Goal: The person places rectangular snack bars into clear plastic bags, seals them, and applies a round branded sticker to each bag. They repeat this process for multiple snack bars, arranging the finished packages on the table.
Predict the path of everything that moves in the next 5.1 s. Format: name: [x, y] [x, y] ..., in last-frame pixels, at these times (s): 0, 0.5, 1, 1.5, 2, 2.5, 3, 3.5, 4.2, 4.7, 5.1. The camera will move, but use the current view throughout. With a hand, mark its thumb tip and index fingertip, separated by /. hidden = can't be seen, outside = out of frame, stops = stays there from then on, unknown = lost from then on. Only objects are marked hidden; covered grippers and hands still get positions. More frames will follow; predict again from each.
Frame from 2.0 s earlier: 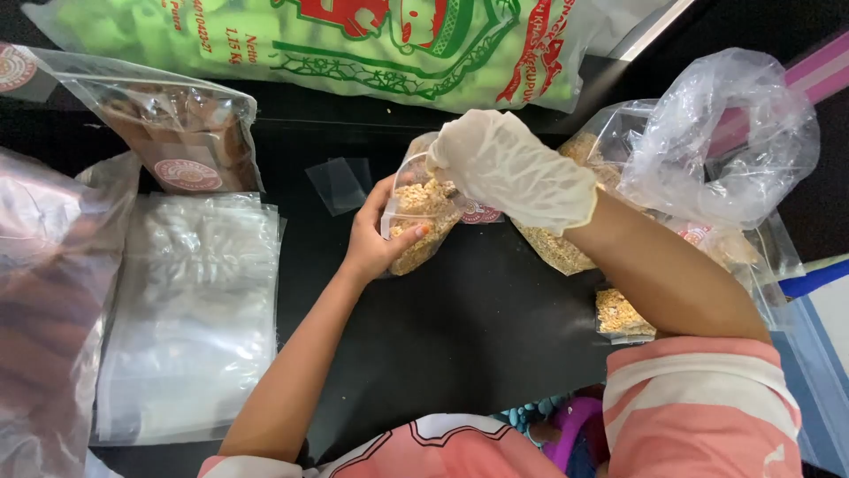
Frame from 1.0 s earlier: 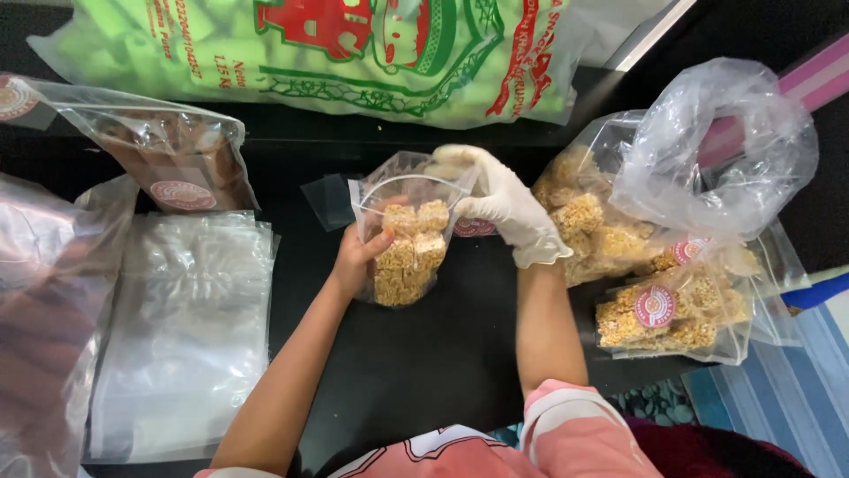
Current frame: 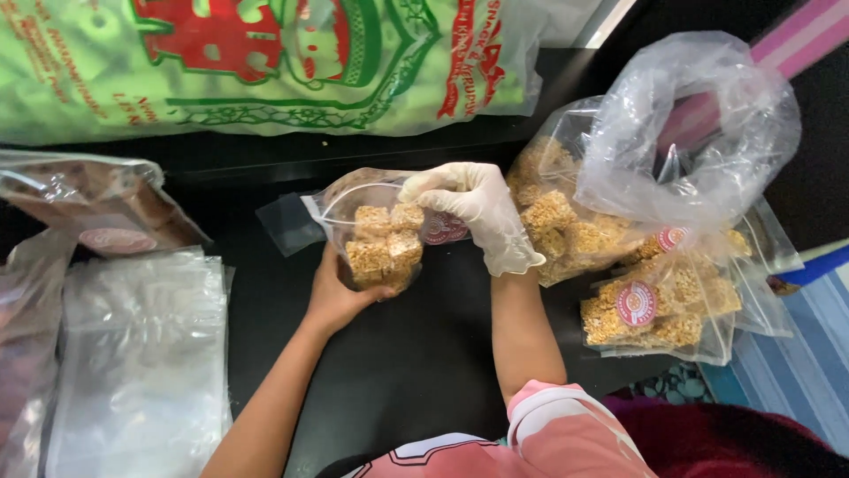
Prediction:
clear zip bag of snack bars: [378, 232] [385, 240] [391, 239] [400, 237] [399, 239] [400, 245] [398, 248] [396, 252] [395, 264] [377, 255] [379, 259]
puffed rice snack bar: hidden hidden hidden hidden hidden [717, 58] [397, 203] [376, 229] hidden hidden hidden
left hand: [394, 292]/[345, 225] [392, 291]/[363, 247] [394, 289]/[369, 240] [401, 287]/[371, 232] [398, 289]/[374, 238] [396, 293]/[375, 244] [400, 295]/[368, 234] [397, 292]/[363, 229] [395, 284]/[359, 221] [389, 278]/[345, 209] [382, 278]/[354, 216]
right hand: [410, 204]/[408, 186] [689, 259]/[694, 232] [694, 130]/[741, 144] [643, 106]/[690, 119] [634, 134]/[625, 117] [697, 73]/[688, 47] [384, 206]/[380, 187] [368, 229]/[380, 217] [395, 262]/[384, 242] [371, 250]/[376, 227] [386, 269]/[369, 246]

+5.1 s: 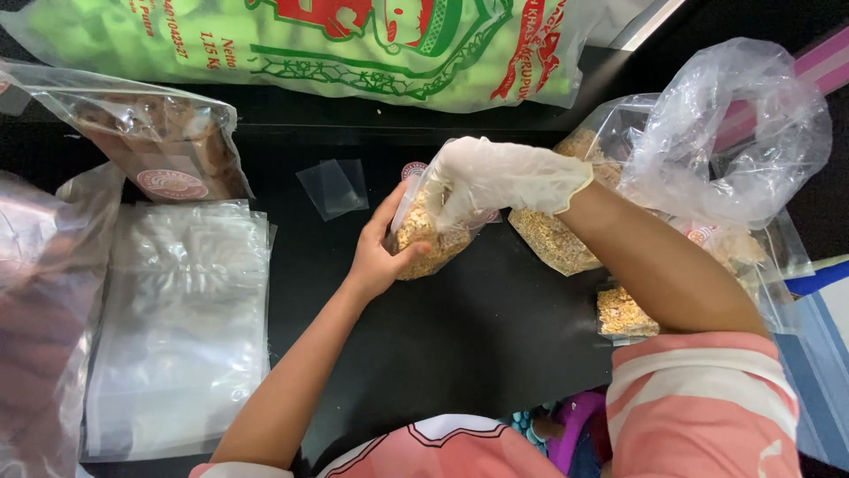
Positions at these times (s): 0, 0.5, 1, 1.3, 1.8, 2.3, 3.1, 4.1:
clear zip bag of snack bars: [435, 226] [417, 209] [419, 227] [421, 227] [426, 232] [433, 239] [424, 241] [419, 204]
puffed rice snack bar: hidden [442, 196] [447, 201] [447, 204] [451, 210] [452, 211] [445, 215] [445, 183]
left hand: [438, 244]/[414, 181] [404, 213]/[395, 179] [402, 211]/[392, 171] [403, 200]/[405, 184] [418, 204]/[419, 180] [422, 197]/[423, 198] [419, 195]/[414, 188] [425, 231]/[369, 188]
right hand: [449, 233]/[428, 211] [512, 167]/[518, 97] [444, 176]/[434, 151] [438, 181]/[432, 157] [432, 186]/[429, 168] [439, 188]/[436, 174] [445, 199]/[437, 157] [447, 181]/[450, 153]

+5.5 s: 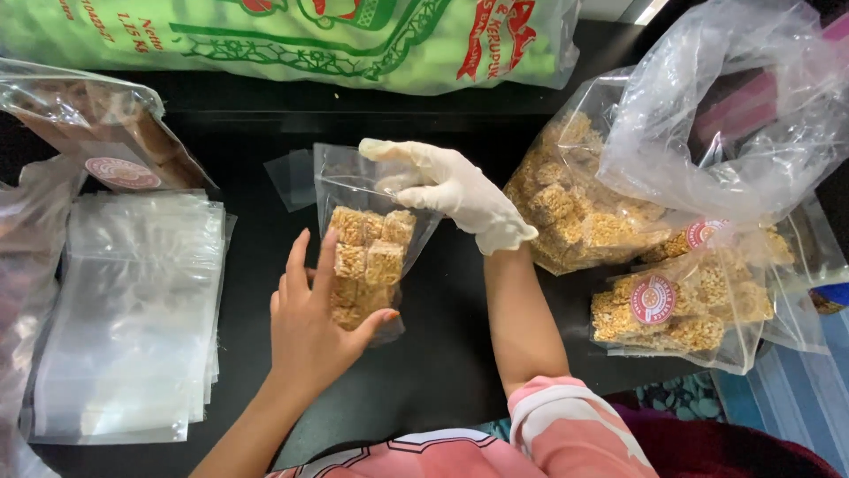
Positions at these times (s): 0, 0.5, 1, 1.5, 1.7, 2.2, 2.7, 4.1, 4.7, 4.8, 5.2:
clear zip bag of snack bars: [367, 243] [357, 295] [360, 292] [357, 292] [357, 293] [359, 294] [360, 295] [351, 293] [341, 278] [340, 277] [337, 272]
puffed rice snack bar: [398, 227] [382, 254] [385, 251] [381, 250] [381, 251] [381, 251] [381, 252] [374, 252] [366, 237] stops
round pink branded sticker: hidden [447, 191] [447, 191] [449, 184] [446, 191] [448, 188] [456, 196] [371, 177] [273, 128] [268, 140] [263, 144]
left hand: [394, 310]/[329, 225] [349, 287]/[295, 234] [332, 282]/[300, 237] [333, 280]/[299, 237] [332, 277]/[297, 236] [328, 275]/[294, 236] [327, 274]/[291, 233] [335, 287]/[291, 237] [327, 290]/[302, 239] [327, 291]/[303, 238] [325, 288]/[298, 232]
right hand: [389, 202]/[369, 145] [423, 168]/[411, 152] [438, 198]/[457, 145] [453, 198]/[461, 157] [455, 197]/[458, 165] [452, 185]/[448, 169] [453, 195]/[442, 168] [428, 153]/[422, 136] [347, 105]/[346, 80] [338, 115]/[334, 92] [333, 122]/[321, 108]

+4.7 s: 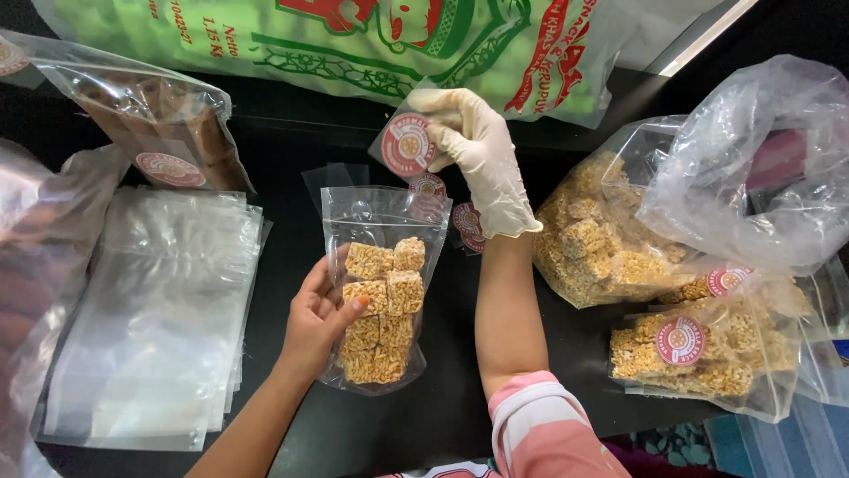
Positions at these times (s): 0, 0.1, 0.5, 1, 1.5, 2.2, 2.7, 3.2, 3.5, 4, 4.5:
clear zip bag of snack bars: [381, 292] [380, 291] [378, 285] [380, 277] [386, 266] [380, 264] [374, 266] stops
round pink branded sticker: [410, 145] [403, 158] [399, 169] [403, 186] [404, 204] [397, 233] [383, 235] [390, 247] [387, 260] [389, 275] [384, 288]
left hand: [368, 303]/[344, 249] [368, 304]/[345, 249] [367, 301]/[342, 243] [368, 305]/[337, 243] [379, 287]/[348, 223] [378, 284]/[346, 222] [391, 296]/[336, 225] [393, 291]/[333, 225] [393, 293]/[332, 225] [395, 310]/[333, 224] [396, 309]/[334, 224]
right hand: [419, 125]/[420, 101] [410, 134]/[407, 111] [403, 140]/[396, 125] [418, 155]/[394, 144] [402, 214]/[387, 165] [393, 211]/[374, 189] [383, 232]/[356, 176] [391, 228]/[365, 171] [391, 226]/[366, 166] [393, 222]/[369, 159] [391, 214]/[367, 147]

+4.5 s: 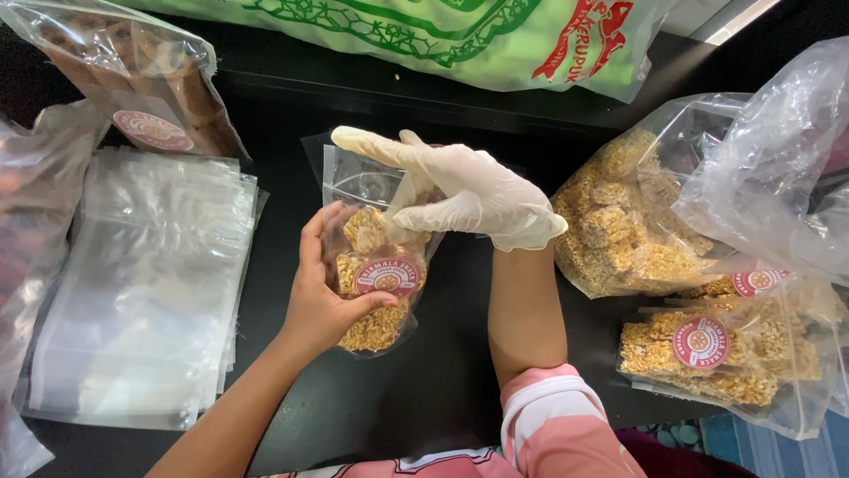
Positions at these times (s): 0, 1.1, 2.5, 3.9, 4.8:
clear zip bag of snack bars: [377, 252] [352, 234] [364, 258] [371, 265] [366, 266]
puffed rice snack bar: hidden [387, 209] [397, 229] [404, 237] [397, 237]
round pink branded sticker: [387, 279] [368, 273] [374, 294] [381, 301] [372, 302]
left hand: [400, 302]/[334, 204] [391, 292]/[303, 206] [357, 222]/[358, 202] [369, 240]/[368, 217] [363, 236]/[361, 212]
right hand: [398, 203]/[373, 120] [398, 188]/[397, 163] [423, 193]/[418, 190] [397, 215]/[409, 169] [398, 227]/[428, 133]

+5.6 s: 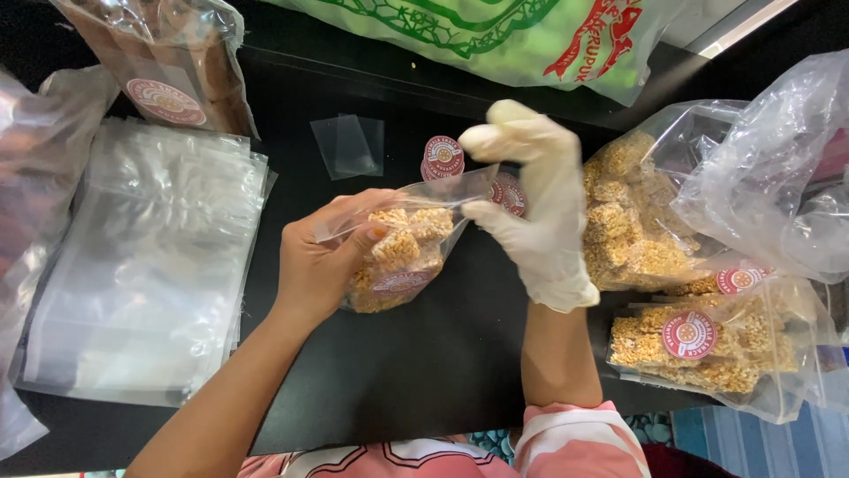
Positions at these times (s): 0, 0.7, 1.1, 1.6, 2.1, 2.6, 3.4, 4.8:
clear zip bag of snack bars: [401, 244] [406, 267] [408, 268] [409, 271] [405, 275] [405, 288] [424, 222] [418, 208]
round pink branded sticker: [402, 281] [410, 295] [412, 297] [412, 298] [423, 299] [415, 311] [426, 252] [424, 231]
left hand: [394, 227]/[395, 199] [404, 247]/[416, 221] [410, 246]/[418, 221] [412, 248]/[420, 222] [413, 250]/[410, 227] [406, 234]/[411, 226] [449, 176]/[456, 146] [433, 156]/[409, 126]
right hand: [454, 213]/[514, 109] [458, 229]/[450, 176] [456, 237]/[442, 191] [438, 239]/[438, 196] [433, 228]/[429, 193] [436, 239]/[430, 195] [455, 183]/[449, 128] [446, 154]/[448, 108]

